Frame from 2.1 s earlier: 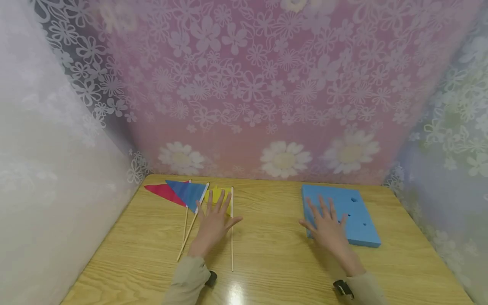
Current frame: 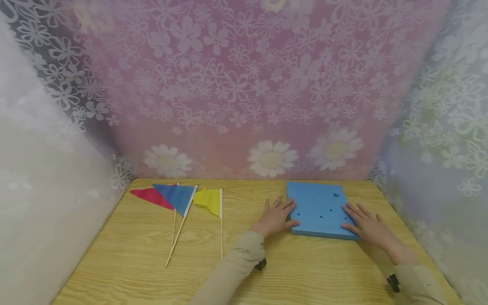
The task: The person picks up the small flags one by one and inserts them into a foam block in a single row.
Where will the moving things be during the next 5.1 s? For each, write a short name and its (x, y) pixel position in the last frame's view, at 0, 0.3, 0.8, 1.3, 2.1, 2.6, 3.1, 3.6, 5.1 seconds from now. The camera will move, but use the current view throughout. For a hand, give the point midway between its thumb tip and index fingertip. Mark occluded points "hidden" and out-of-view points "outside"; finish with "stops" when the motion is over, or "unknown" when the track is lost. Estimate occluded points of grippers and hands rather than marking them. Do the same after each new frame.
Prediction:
blue foam block: (319, 209) (313, 209) (302, 210) (292, 212) (276, 215) (267, 219) (262, 223) stops
yellow flag on a stick: (217, 208) (217, 208) (217, 208) (217, 208) (217, 208) (217, 208) (217, 208) (217, 208) (214, 196)
left hand: (303, 212) (296, 212) (285, 213) (274, 215) (257, 219) unknown
right hand: (346, 217) (339, 216) (328, 217) (318, 217) (303, 221) (295, 225) (291, 229) stops

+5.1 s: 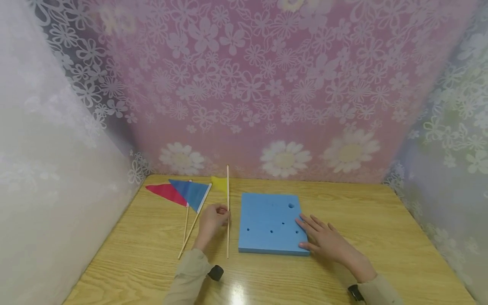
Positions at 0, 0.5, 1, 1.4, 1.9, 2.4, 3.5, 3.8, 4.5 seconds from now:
yellow flag on a stick: (227, 194) (240, 182) (267, 165) (290, 167) (299, 176) (300, 181) stops
left hand: (235, 211) (249, 196) (278, 185) (300, 186) (307, 196) (307, 202) (279, 195) (251, 191) (206, 200)

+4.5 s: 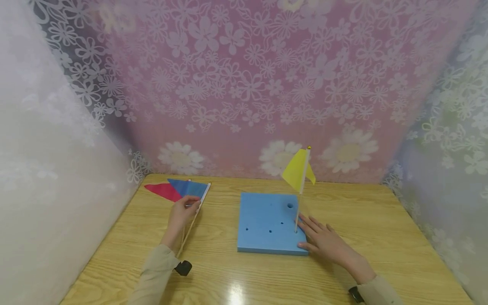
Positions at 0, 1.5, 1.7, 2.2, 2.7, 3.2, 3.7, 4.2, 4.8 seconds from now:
blue flag on a stick: (197, 198) (198, 193) (203, 186) (219, 173) (244, 165) (263, 172) (267, 179) (271, 184) (272, 185)
left hand: (205, 200) (203, 210) (208, 204) (229, 193) (255, 185) (272, 193) (276, 199) (278, 206) (279, 207)

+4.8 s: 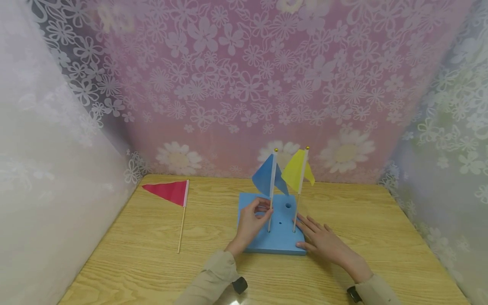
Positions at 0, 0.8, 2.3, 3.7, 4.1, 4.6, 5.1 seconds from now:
red flag on a stick: (179, 198) (179, 198) (180, 199) (203, 170) (224, 166) (237, 172) (241, 179)
left hand: (277, 207) (251, 195) (187, 218) (215, 191) (237, 189) (249, 196) (252, 201)

